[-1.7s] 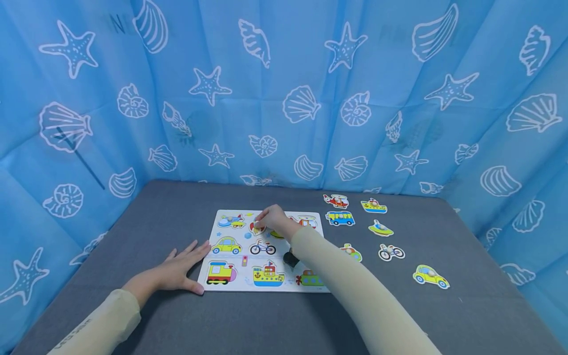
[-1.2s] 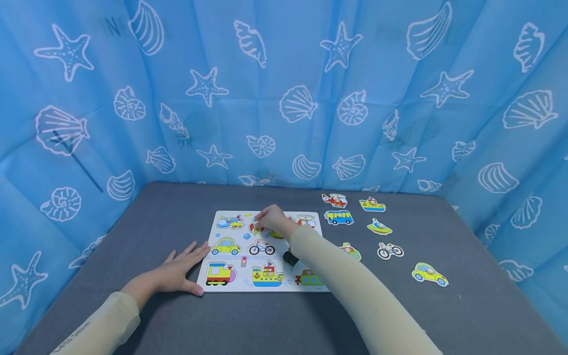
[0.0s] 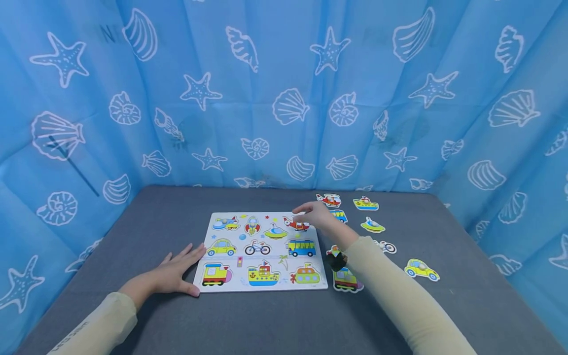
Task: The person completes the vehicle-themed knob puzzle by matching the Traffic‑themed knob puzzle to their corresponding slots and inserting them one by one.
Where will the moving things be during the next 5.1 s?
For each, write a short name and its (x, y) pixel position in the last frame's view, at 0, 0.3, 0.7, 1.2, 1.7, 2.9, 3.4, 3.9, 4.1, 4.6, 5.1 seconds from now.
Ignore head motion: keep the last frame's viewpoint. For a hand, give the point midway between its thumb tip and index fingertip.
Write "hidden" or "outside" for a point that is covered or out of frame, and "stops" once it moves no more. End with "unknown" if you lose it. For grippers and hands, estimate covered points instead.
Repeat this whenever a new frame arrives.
right hand: (299, 215) (309, 217) (321, 219) (334, 219) (349, 218) (380, 219) stops

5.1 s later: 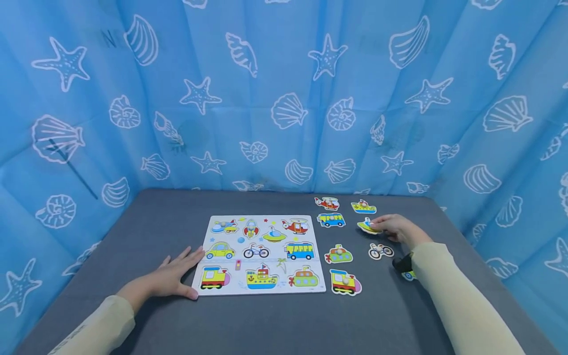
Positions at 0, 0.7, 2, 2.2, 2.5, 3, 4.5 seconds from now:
yellow UFO puzzle piece: (368, 228) (349, 226) (307, 226) (301, 226) (295, 227) (284, 231) (274, 235)
right hand: (375, 226) (354, 224) (314, 224) (309, 224) (301, 225) (291, 228) (281, 231)

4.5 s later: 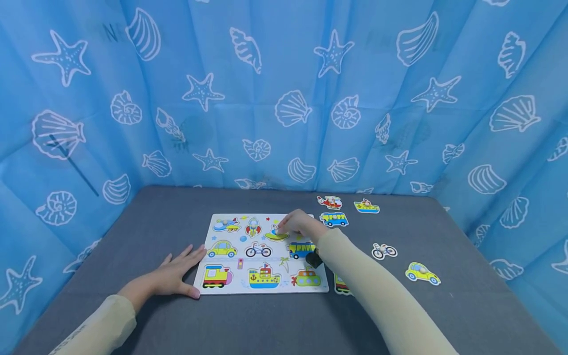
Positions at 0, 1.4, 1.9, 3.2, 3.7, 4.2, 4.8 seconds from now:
red helicopter puzzle piece: (331, 202) (331, 202) (330, 203) (332, 203) (332, 206) (329, 208) (322, 213)
right hand: (284, 230) (337, 199) (337, 198) (339, 202) (339, 202) (335, 205) (326, 210)

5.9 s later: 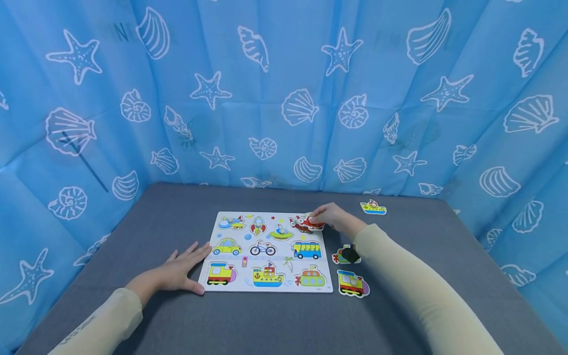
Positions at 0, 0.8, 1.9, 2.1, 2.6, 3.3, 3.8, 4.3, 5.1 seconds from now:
right hand: (315, 220) (307, 223) (348, 216) (357, 218) (374, 223) (401, 235) (421, 248) (430, 266) (436, 277)

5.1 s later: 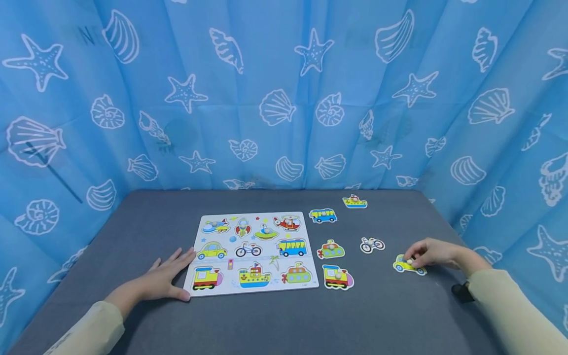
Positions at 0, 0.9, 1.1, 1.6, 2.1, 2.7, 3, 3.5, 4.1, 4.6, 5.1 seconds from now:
yellow car puzzle piece: (409, 265) (409, 266) (407, 264) (391, 255) (365, 247) (340, 242) (333, 242) (320, 241) (304, 242) (291, 243) (279, 243)
right hand: (414, 264) (413, 263) (410, 261) (396, 253) (369, 245) (347, 240) (340, 240) (327, 240) (310, 241) (298, 240) (285, 241)

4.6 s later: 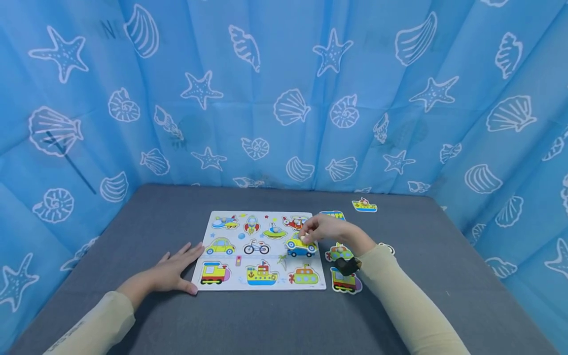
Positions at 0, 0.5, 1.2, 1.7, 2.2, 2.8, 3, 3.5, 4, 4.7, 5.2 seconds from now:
yellow car puzzle piece: (302, 244) (289, 244) (271, 244) (254, 244) (238, 246) (221, 248) stops
right hand: (307, 241) (295, 241) (276, 242) (260, 242) (243, 244) (226, 247) (224, 246) (226, 233) (252, 222) (291, 224) (310, 230)

